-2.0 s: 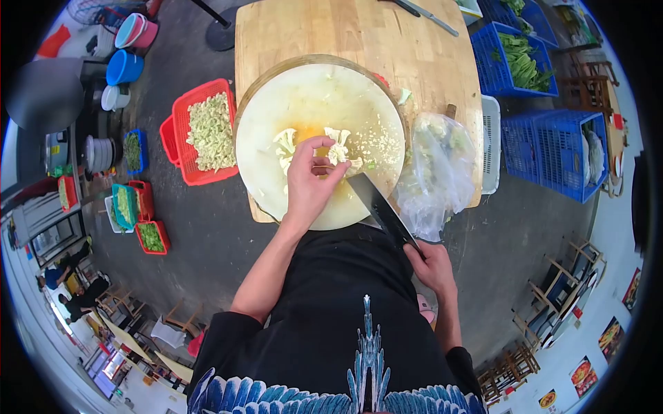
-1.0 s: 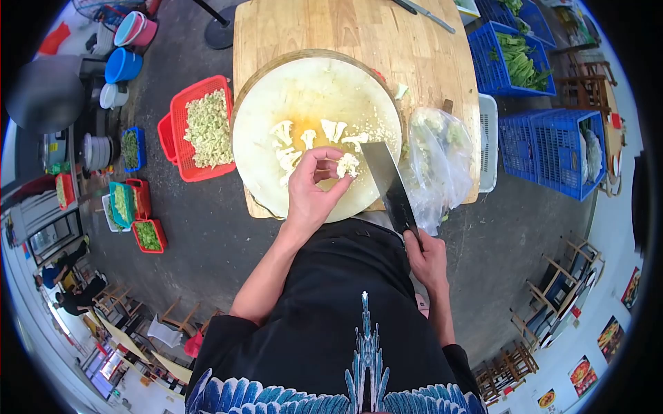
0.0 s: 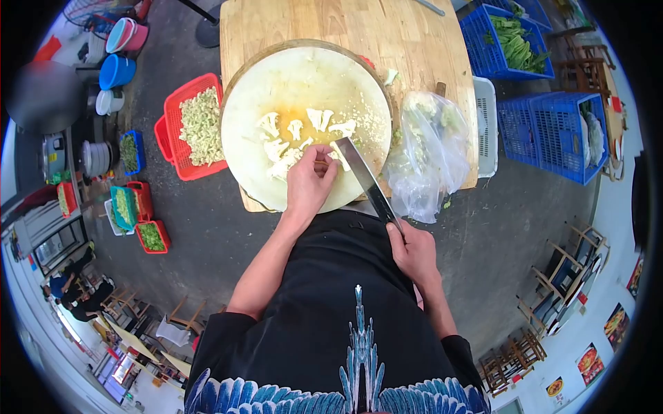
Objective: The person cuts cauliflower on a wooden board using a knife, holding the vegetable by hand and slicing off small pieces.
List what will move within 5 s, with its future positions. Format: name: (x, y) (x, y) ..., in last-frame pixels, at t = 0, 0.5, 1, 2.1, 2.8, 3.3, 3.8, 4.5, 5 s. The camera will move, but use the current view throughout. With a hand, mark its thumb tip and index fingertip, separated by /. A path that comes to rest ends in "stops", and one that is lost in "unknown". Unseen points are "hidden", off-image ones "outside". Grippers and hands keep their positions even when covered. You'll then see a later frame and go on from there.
cleaver with black handle: (367, 182) (362, 178) (365, 180) (377, 166) (375, 188) (379, 189) (380, 190) (368, 187) (363, 181)
long-stemmed cauliflower floret: (344, 127) (344, 127) (344, 127) (344, 127) (341, 123) (328, 150) (335, 150) stops
left hand: (335, 163)/(329, 152) (337, 161)/(331, 151) (339, 159)/(333, 149) (341, 159)/(332, 140) (334, 128)/(338, 115) (330, 157)/(328, 145) (336, 157)/(330, 146) stops
right hand: (389, 227)/(389, 219) (385, 219)/(387, 211) (387, 221)/(390, 213) (394, 214)/(395, 218) (398, 229)/(401, 230) (397, 230)/(401, 238) (400, 234)/(402, 238) (393, 228)/(394, 222) (387, 223)/(393, 221)

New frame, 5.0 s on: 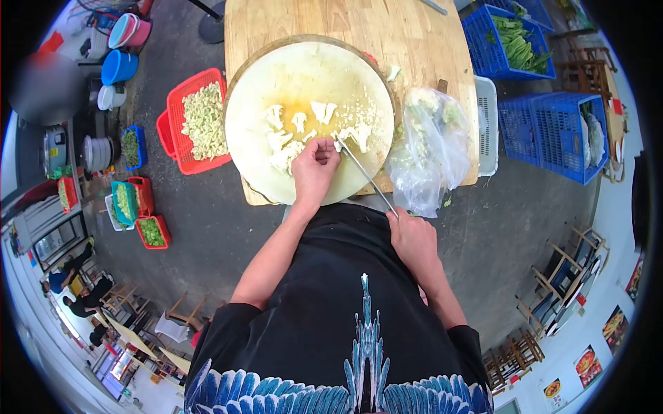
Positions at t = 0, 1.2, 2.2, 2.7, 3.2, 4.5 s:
cleaver with black handle: (366, 174) (372, 170) (361, 165) (366, 168) (362, 151) (373, 169)
wedge-shaped cauliflower floret: (318, 110) (330, 129) (331, 136) hidden hidden hidden
left hand: (335, 153)/(332, 144) (323, 130)/(319, 120) (327, 139)/(321, 132) (262, 119)/(259, 110) (294, 175)/(275, 155) (328, 118)/(323, 107)
right hand: (389, 215)/(395, 214) (394, 216)/(397, 222) (382, 208)/(387, 216) (391, 212)/(394, 214) (383, 198)/(386, 199) (392, 213)/(394, 217)

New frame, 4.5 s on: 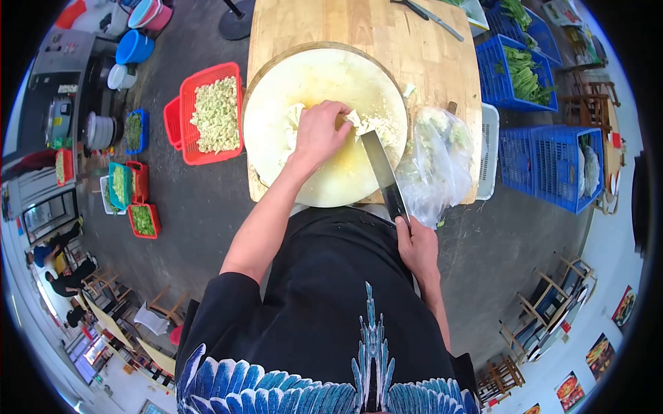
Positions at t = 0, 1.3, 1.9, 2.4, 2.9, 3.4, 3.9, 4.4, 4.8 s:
cleaver with black handle: (384, 176) (374, 172) (375, 162) (359, 173) (350, 186) (344, 185) (360, 175) (343, 188) (350, 179)
cauliflower chunk: hidden hidden (308, 152) (308, 152) (312, 150) (309, 152) (307, 160) (290, 154) (291, 159)
left hand: (348, 123)/(345, 112) (341, 135)/(338, 127) (303, 161)/(284, 138) (292, 155)/(284, 140) (303, 163)/(304, 153) (307, 164)/(306, 155) (306, 165)/(305, 154) (300, 152)/(287, 134) (299, 163)/(287, 141)
right hand: (399, 219)/(400, 224) (388, 216)/(390, 219) (389, 207)/(391, 212) (383, 212)/(384, 211) (380, 224)/(384, 223) (378, 222)/(383, 219) (385, 216)/(389, 217) (378, 220)/(382, 219) (381, 214)/(384, 216)

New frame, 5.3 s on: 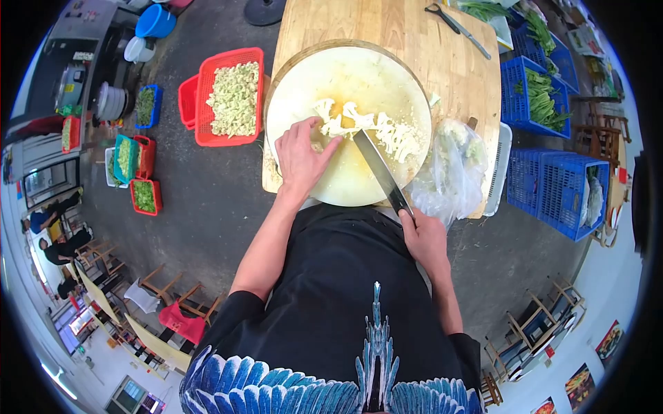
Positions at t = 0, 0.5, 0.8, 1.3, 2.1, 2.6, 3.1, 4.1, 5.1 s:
cleaver with black handle: (381, 172) (394, 169) (385, 182) (384, 178) (379, 173) (373, 168) (372, 164) stops
small cauliflower floret: (331, 127) (344, 139) (352, 156) (351, 151) (358, 154) stops
left hand: (336, 139)/(319, 120) (332, 152)/(334, 141) (331, 159)/(341, 152) (344, 161)/(340, 148) (344, 161)/(342, 151) stops
right hand: (404, 212)/(406, 220) (407, 211)/(408, 217) (408, 222)/(408, 224) (408, 218)/(409, 218) (401, 216)/(401, 217) (394, 209)/(396, 209) (393, 206)/(395, 209) (390, 199)/(391, 203) (386, 203)/(392, 209)

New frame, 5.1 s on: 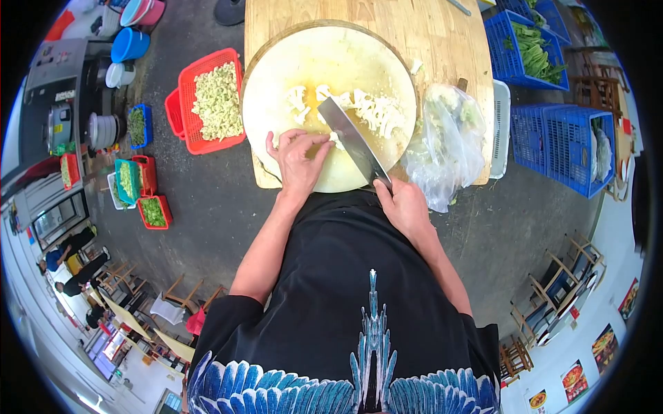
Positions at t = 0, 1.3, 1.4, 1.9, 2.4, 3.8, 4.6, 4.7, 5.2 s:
cleaver with black handle: (353, 143) (379, 168) (389, 160) (379, 170) (387, 164) (372, 143) (357, 138) (354, 138) (351, 135)
broad cauliflower floret: (296, 97) (296, 97) (296, 97) (296, 97) (296, 97) (320, 122) (335, 124) stops
left hand: (330, 147)/(325, 140) (323, 157)/(322, 143) (325, 156)/(324, 145) (324, 140)/(324, 128) (306, 130)/(307, 115) (322, 131)/(312, 120) (326, 132)/(320, 123) stops
right hand: (376, 184)/(385, 189) (411, 205)/(418, 211) (416, 201)/(421, 206) (409, 208)/(419, 217) (410, 205)/(415, 213) (396, 187)/(401, 195) (383, 182)/(386, 179) (382, 180)/(384, 176) (377, 176)/(379, 174)

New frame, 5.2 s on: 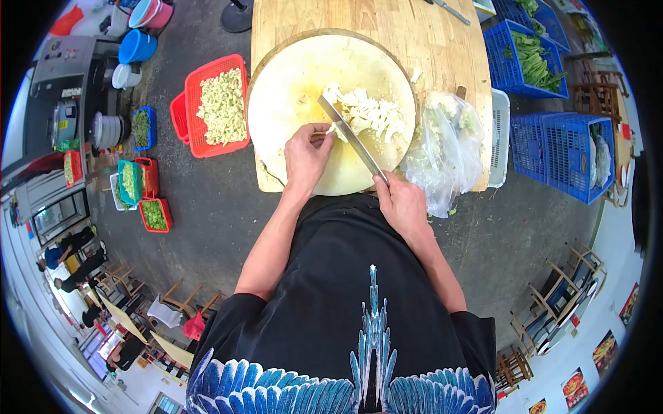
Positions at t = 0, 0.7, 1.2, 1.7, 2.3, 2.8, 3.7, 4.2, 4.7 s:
cleaver with black handle: (352, 139) (354, 141) (356, 143) (368, 166) (380, 164) (383, 161) (380, 166) (364, 169) (363, 170)
left hand: (331, 135)/(325, 128) (333, 133)/(328, 128) (333, 133)/(328, 128) (330, 137)/(324, 132) (342, 151)/(335, 136) (330, 147)/(324, 127) (324, 148)/(323, 127) (319, 152)/(317, 140) (320, 153)/(316, 143)
right hand: (377, 179)/(379, 177) (378, 179)/(382, 176) (380, 182)/(385, 184) (397, 202)/(405, 207) (407, 203)/(412, 206) (409, 200)/(413, 204) (404, 205)/(408, 209) (394, 204)/(401, 209) (394, 202)/(405, 210)

